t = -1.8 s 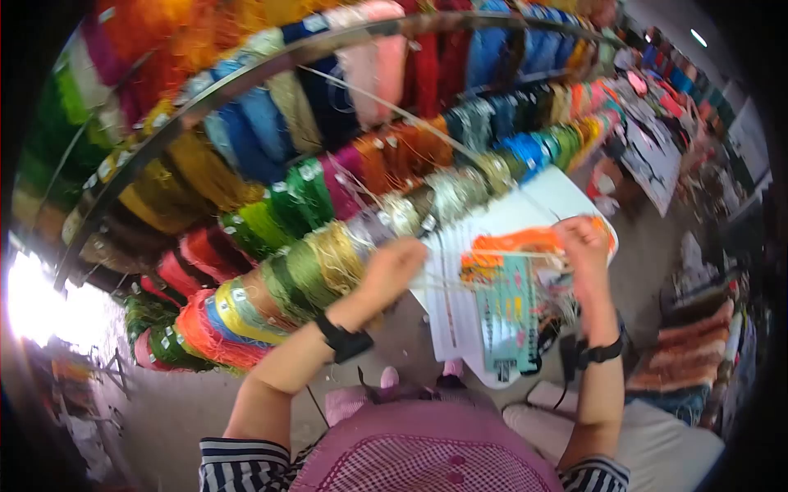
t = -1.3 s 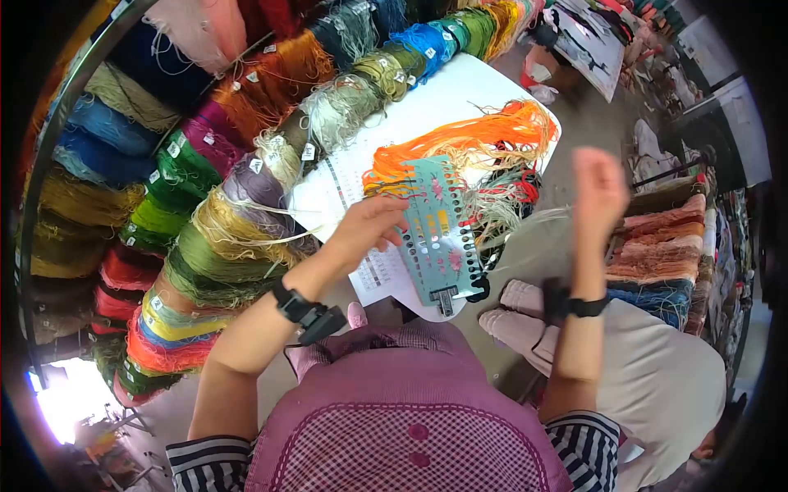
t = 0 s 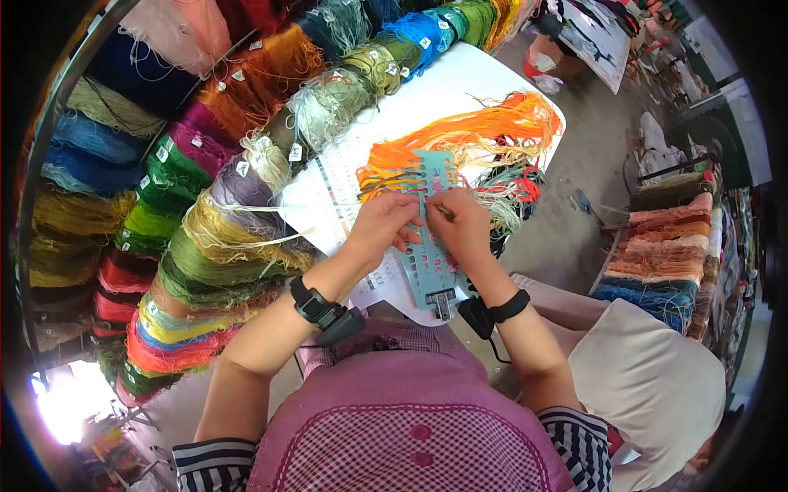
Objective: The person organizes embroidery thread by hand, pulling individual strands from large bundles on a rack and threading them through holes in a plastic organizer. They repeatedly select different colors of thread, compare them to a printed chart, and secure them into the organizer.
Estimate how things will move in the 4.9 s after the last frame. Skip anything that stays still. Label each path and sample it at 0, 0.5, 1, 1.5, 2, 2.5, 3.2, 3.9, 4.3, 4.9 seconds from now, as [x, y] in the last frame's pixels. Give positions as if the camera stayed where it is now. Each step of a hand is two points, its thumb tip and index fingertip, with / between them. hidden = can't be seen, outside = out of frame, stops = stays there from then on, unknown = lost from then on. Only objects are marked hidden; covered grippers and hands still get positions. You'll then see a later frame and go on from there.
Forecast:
teal plastic thread organizer: [430, 240] [438, 245] [430, 250] [429, 246] [430, 242] [437, 225] [417, 251] [425, 243] stops
printed paper color chart: [345, 203] [345, 203] [345, 203] [345, 203] [345, 203] [355, 237] [354, 247] stops
cream thread strand: [427, 209] [434, 203] [427, 196] [330, 157] [337, 166] stops
left hand: [414, 206]/[418, 202] [426, 199]/[431, 203] [389, 178]/[405, 180] [230, 134]/[219, 153] [343, 279]/[329, 290] [336, 277]/[337, 282] [207, 315]/[219, 312] [54, 338]/[50, 330] [48, 330]/[45, 327] [47, 329]/[49, 325]
right hand: [430, 211]/[435, 202] [431, 221]/[439, 205] [425, 227]/[440, 199] [424, 227]/[439, 198] [446, 256]/[476, 238] [458, 226]/[465, 210] [437, 258]/[444, 229] [293, 302]/[295, 281] [218, 343]/[218, 326] [165, 364]/[161, 348]

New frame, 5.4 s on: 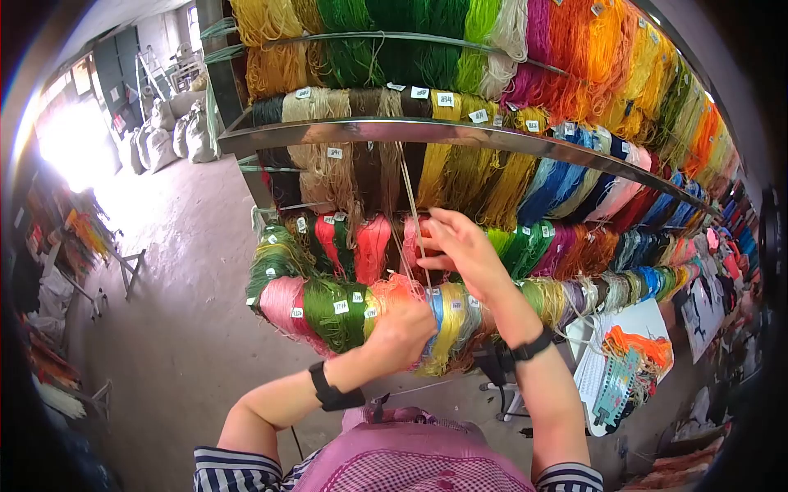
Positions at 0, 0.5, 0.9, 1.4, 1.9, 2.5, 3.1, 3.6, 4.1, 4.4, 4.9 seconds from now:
taupe thread strand: [412, 209] [414, 194] [414, 201] [450, 206] [550, 435] [578, 350] [615, 361] [618, 361] [618, 361] [611, 363] [615, 355]
left hand: [431, 329]/[426, 326] [412, 191]/[423, 192] [406, 191]/[417, 193] [400, 186]/[405, 190] [499, 255]/[499, 262] [625, 346]/[625, 351] [615, 360]/[614, 358] [614, 358]/[616, 359] [615, 356]/[614, 360] [605, 358]/[600, 365] [613, 343]/[607, 347]
right hand: [441, 219]/[434, 210] [430, 205]/[420, 206] [431, 207]/[422, 209] [464, 224]/[460, 231] [579, 465]/[577, 469] [652, 377]/[651, 374] [617, 369]/[621, 363] [619, 372]/[622, 367] [615, 376]/[621, 365] [614, 377]/[621, 365] [610, 382]/[623, 363]

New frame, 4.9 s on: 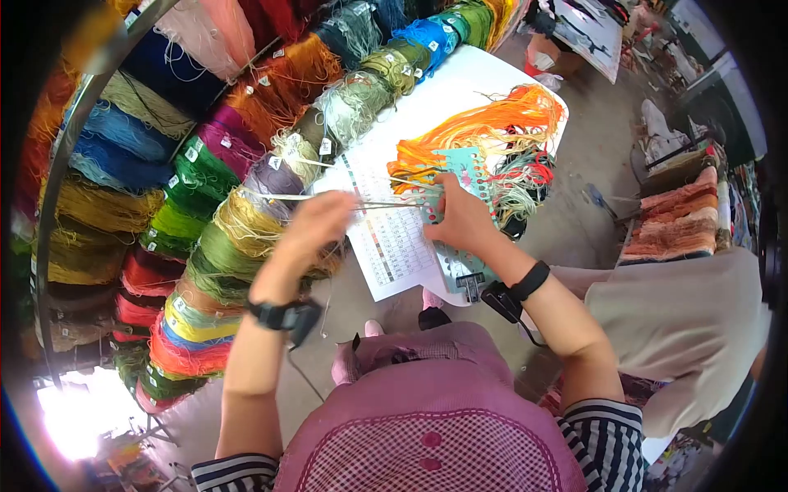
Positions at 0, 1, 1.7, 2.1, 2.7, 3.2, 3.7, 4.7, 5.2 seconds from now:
taupe thread strand: [382, 207] [321, 291] [320, 286] [316, 277] [573, 226] [438, 197] [444, 206] [445, 194] [335, 173]
left hand: [355, 201]/[357, 207] [295, 305]/[309, 295] [299, 301]/[312, 288] [264, 283]/[274, 280] [274, 383]/[274, 384] [418, 200]/[426, 204] [440, 201]/[440, 194] [436, 199]/[446, 201] [210, 156]/[222, 158]
right hand: [430, 230]/[440, 183] [322, 306]/[323, 305] [321, 309]/[321, 306] [358, 268]/[351, 275] [714, 116]/[712, 119] [455, 201]/[454, 200] [447, 215]/[455, 200] [445, 221]/[460, 191] [443, 222]/[463, 189]

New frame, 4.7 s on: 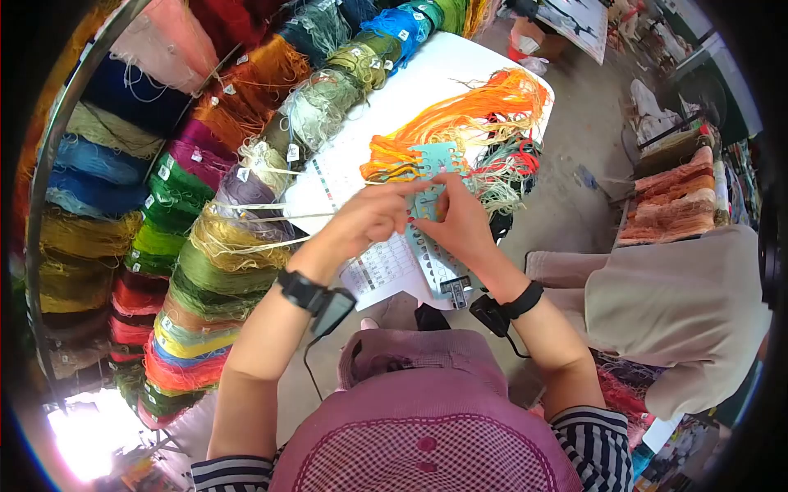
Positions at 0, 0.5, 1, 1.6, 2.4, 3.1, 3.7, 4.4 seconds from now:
teal plastic thread organizer: [440, 225] [442, 229] [428, 257] [428, 257] [450, 227] [445, 232] [444, 234] [431, 235]
taupe thread strand: [421, 193] [302, 181] [303, 226] [419, 185] [444, 196] [444, 183] [338, 190] [290, 215]
left hand: [407, 201]/[420, 202] [177, 175]/[189, 176] [246, 221]/[275, 223] [279, 181]/[279, 164] [439, 194]/[443, 195] [417, 193]/[429, 194] [254, 164]/[248, 183] [173, 249]/[187, 243]
right hand: [423, 222]/[437, 189] [421, 223]/[441, 186] [316, 233]/[313, 223] [658, 160]/[659, 145] [447, 215]/[456, 197] [440, 219]/[455, 182] [438, 223]/[445, 191] [426, 223]/[432, 191]

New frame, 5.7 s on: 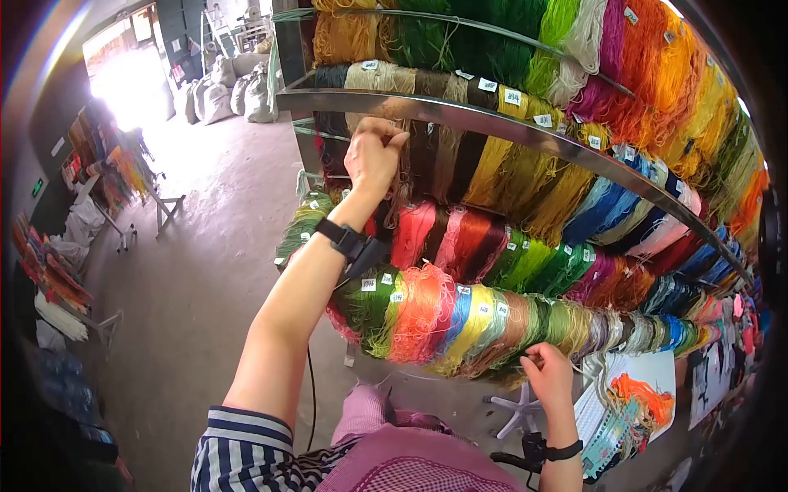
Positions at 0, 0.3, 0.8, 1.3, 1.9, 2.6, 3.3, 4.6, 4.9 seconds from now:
tan thread strand: hidden hidden [400, 132] [395, 146] [461, 195] [508, 399] [593, 428] [605, 433] [603, 426]
left hand: [402, 136]/[394, 136] [400, 138]/[397, 138] [397, 127]/[392, 130] [389, 163]/[384, 163] [434, 238]/[431, 235] [517, 333]/[516, 330] [528, 451]/[531, 440] [602, 428]/[603, 431] [594, 373]/[597, 377]
right hand: [524, 361]/[533, 355] [500, 343]/[507, 337] [463, 320]/[469, 316] [458, 319]/[467, 316] [480, 243]/[468, 246] [553, 404]/[548, 407] [636, 447]/[632, 440] [606, 440]/[604, 436] [635, 448]/[633, 451]

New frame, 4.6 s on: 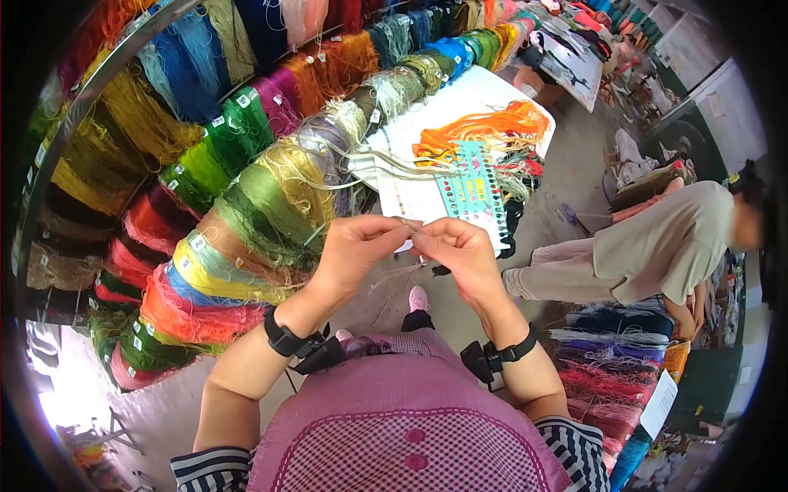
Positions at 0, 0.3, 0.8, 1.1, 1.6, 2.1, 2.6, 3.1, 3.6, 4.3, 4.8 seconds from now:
teal plastic thread organizer: [470, 194] [470, 194] [470, 194] [470, 194] [475, 195] [482, 188] [481, 190] [482, 180] [497, 157] stops
tan thread strand: [414, 231] [390, 233] [517, 242] [569, 220] [448, 177] [450, 184] [449, 183] [375, 165] [394, 179] [400, 225] [527, 199]
left hand: [400, 232]/[410, 231] [305, 199]/[312, 199] [97, 257]/[98, 265] [167, 190]/[173, 183] [441, 181]/[444, 188] [448, 182]/[450, 185] [449, 184]/[446, 188] [260, 156]/[292, 150] [376, 167]/[396, 164] [324, 159]/[324, 170] [312, 213]/[314, 225]
right hand: [424, 238]/[417, 235] [490, 207]/[489, 212] [664, 157]/[666, 163] [666, 126]/[664, 127] [461, 179]/[462, 179] [455, 192]/[460, 176] [454, 203]/[462, 171] [435, 190]/[437, 168] [402, 190]/[397, 192] [462, 180]/[459, 185] [633, 132]/[635, 136]

